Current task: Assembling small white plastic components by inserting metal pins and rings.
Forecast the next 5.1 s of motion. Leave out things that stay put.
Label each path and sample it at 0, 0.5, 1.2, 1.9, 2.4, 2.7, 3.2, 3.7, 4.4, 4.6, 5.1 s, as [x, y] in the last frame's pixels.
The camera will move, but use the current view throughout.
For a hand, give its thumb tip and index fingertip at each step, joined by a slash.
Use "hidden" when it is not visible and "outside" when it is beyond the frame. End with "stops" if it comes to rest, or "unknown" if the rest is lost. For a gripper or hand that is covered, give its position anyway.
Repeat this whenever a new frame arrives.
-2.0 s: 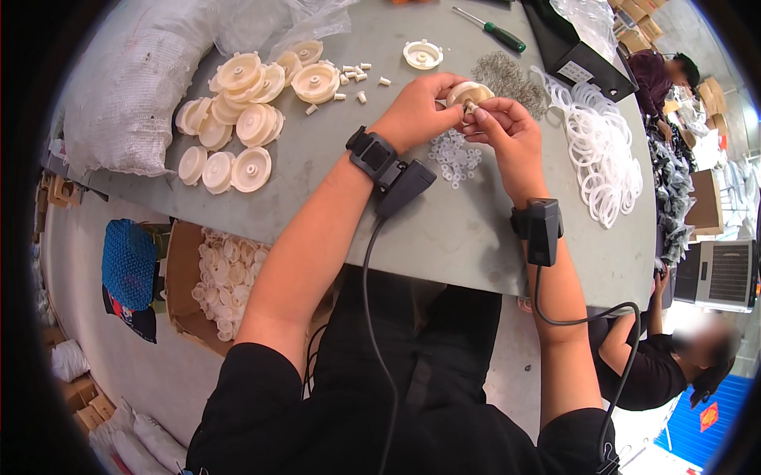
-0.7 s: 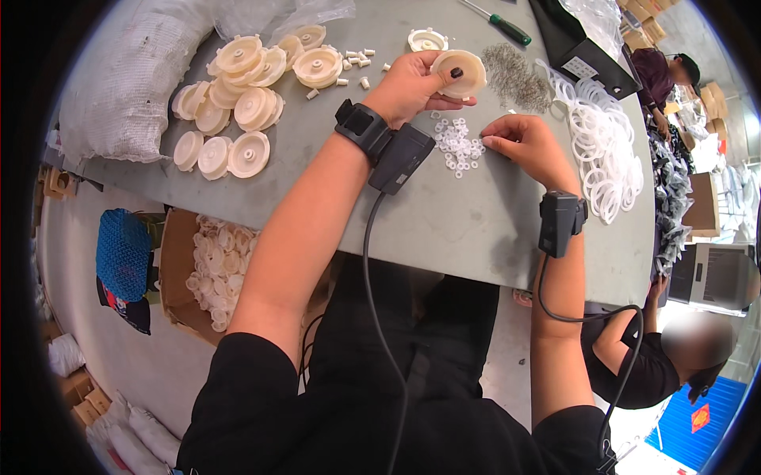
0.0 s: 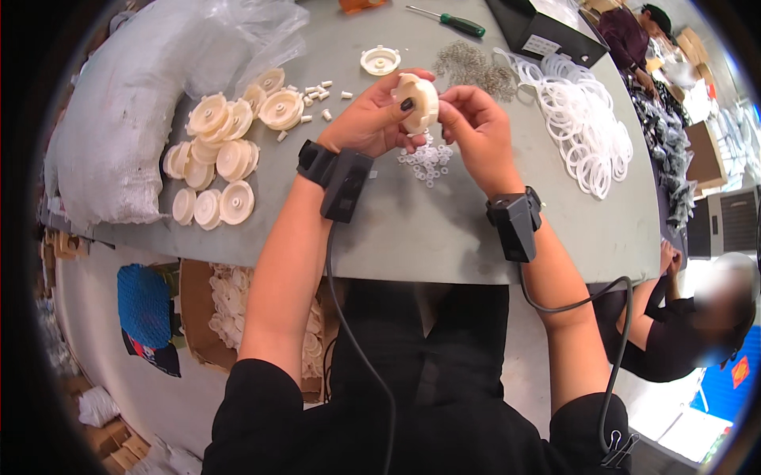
cream plastic round cap: [417, 103] [406, 112] [401, 113] [376, 113] [382, 109] [397, 118] [379, 110] [353, 119] [217, 109] [212, 110] [202, 114]
left hand: [409, 101]/[431, 77] [408, 105]/[418, 76] [392, 114]/[411, 82] [372, 122]/[383, 80] [378, 111]/[386, 80] [389, 113]/[402, 83] [365, 89]/[383, 68] [347, 109]/[356, 74] [218, 117]/[199, 91] [231, 111]/[211, 85] [375, 65]/[371, 53]
right hand: [441, 105]/[442, 101] [433, 113]/[426, 108] [433, 111]/[424, 108] [421, 116]/[418, 119] [424, 111]/[420, 109] [426, 119]/[419, 119] [426, 144]/[414, 138] [418, 152]/[406, 144] [439, 122]/[430, 115] [440, 121]/[432, 114] [454, 109]/[448, 101]

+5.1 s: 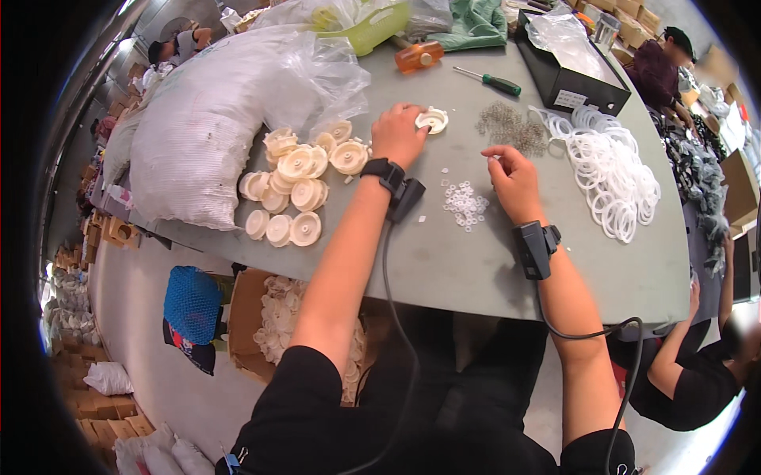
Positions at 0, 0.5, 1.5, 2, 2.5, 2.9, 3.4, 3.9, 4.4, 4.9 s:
white plastic round cap: [432, 120] [437, 128] [367, 136] [404, 127] [419, 149] [416, 152] [374, 130] [406, 147] [445, 163] [450, 168]
small metal spring: hidden hidden hidden hidden hidden hidden hidden [509, 156] [472, 168] [457, 174]
left hand: [427, 124]/[424, 113] [425, 135]/[423, 130] [363, 124]/[367, 119] [394, 129]/[397, 119] [417, 151]/[417, 135] [418, 150]/[418, 135] [373, 129]/[378, 116] [406, 145]/[418, 132] [443, 175]/[460, 148] [451, 176]/[469, 153]
right hand: [492, 164]/[487, 157] [489, 168]/[483, 163] [411, 150]/[413, 142] [543, 159]/[543, 164] [506, 202]/[511, 198] [498, 204]/[500, 197] [507, 195]/[508, 188] [512, 163]/[523, 154] [475, 177]/[477, 169] [465, 181]/[468, 178]

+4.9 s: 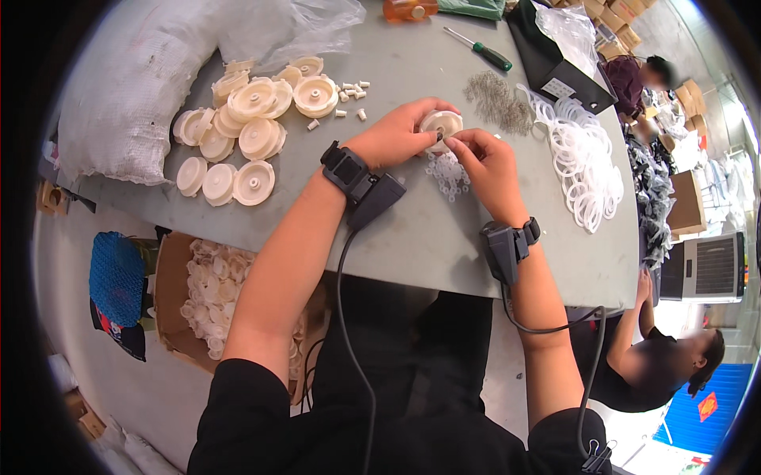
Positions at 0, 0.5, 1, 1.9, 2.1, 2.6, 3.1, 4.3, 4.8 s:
white plastic round cap: [440, 129] [441, 130] [431, 126] [449, 129] [448, 129] [455, 126] [436, 108] [431, 140] [425, 142]
small white washer: hidden hidden hidden hidden hidden hidden [482, 171] [456, 140] [454, 146]
left hand: [438, 138]/[461, 117] [443, 134]/[457, 116] [438, 138]/[452, 117] [450, 134]/[454, 106] [450, 130]/[455, 115] [454, 125]/[459, 115] [439, 105]/[442, 98] [437, 138]/[450, 110] [426, 140]/[449, 114]
right hand: [452, 146]/[453, 143] [459, 141]/[445, 134] [446, 139]/[444, 134] [454, 134]/[461, 122] [454, 131]/[460, 128] [464, 126]/[469, 122] [485, 173]/[485, 171] [462, 147]/[460, 138] [458, 157]/[460, 148]

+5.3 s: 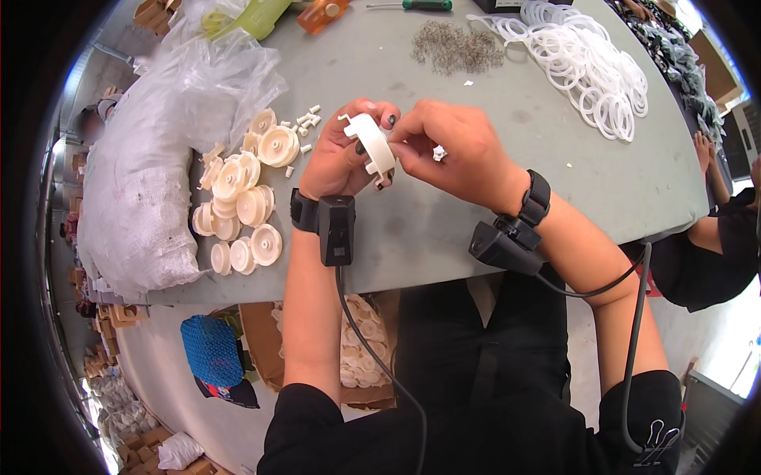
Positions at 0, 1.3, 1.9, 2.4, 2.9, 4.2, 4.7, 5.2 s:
white plastic round cap: [372, 144] [247, 136] [268, 140] stops
pile of small white washers: [425, 153] [425, 153] [425, 153] [425, 153] [425, 153] [416, 128] [408, 126] [410, 114]
left hand: [355, 149]/[374, 100] [250, 137]/[237, 130] [367, 82]/[366, 94] [372, 89]/[373, 99] [371, 92]/[373, 107] [308, 165]/[321, 165] [322, 164]/[331, 164] [298, 150]/[278, 139]
right hand: [396, 149]/[404, 141] [434, 99]/[439, 96] [483, 53]/[482, 64] [481, 60]/[480, 71] [468, 69]/[470, 76] [396, 132]/[395, 115] [416, 158]/[395, 103] [424, 65]/[429, 61]

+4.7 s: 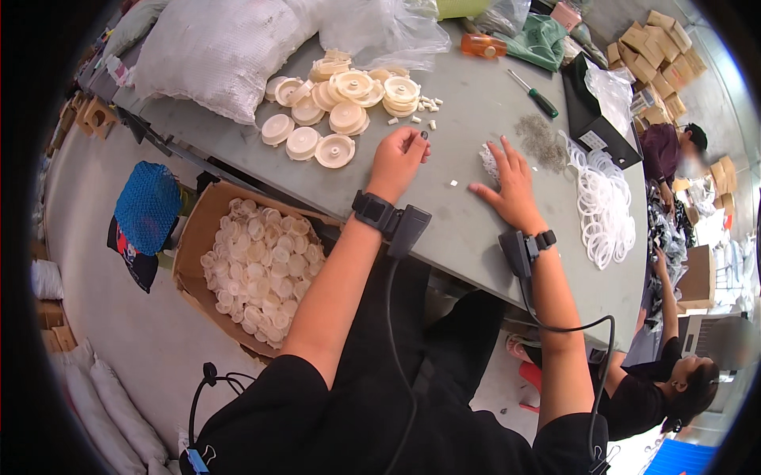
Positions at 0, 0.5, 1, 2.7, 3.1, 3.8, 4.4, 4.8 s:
ivory plastic round cap: [400, 102] [401, 98] [423, 109] [389, 147] stops
left hand: [425, 137]/[427, 143] [408, 113]/[403, 95] [403, 93]/[398, 86] [360, 151]/[364, 142] [307, 272]/[305, 269] [332, 372]/[313, 362] [339, 368]/[323, 362] [332, 368]/[321, 370]
right hand: [474, 186]/[492, 144] [521, 139]/[522, 138] [528, 139]/[526, 138] [419, 280]/[419, 271] [479, 344]/[478, 340] [424, 299]/[424, 299] [383, 272]/[388, 268] [421, 290]/[422, 284]

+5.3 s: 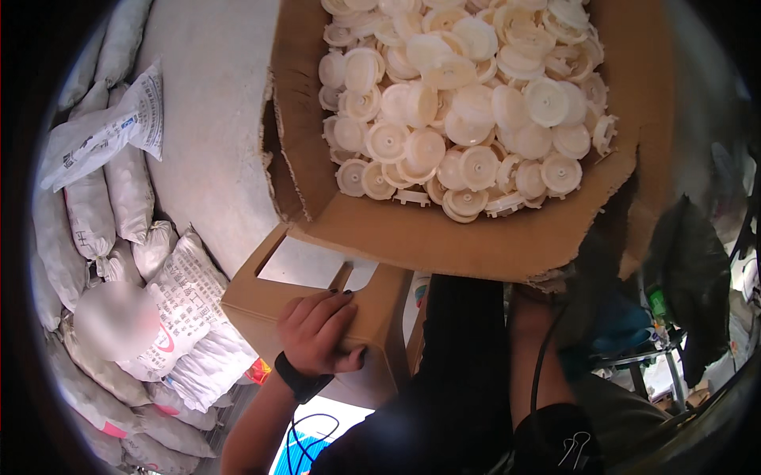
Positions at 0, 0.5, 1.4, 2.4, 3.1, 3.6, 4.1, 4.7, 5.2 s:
cream plastic round cap: hidden hidden hidden hidden hidden [693, 452] outside stops
left hand: [365, 346]/[345, 309] [360, 329]/[351, 301] [444, 313]/[445, 255] unknown
right hand: [503, 281]/[510, 274] [497, 294]/[512, 289] outside outside outside [684, 443]/[698, 435] outside/[661, 467] outside/[662, 470] outside

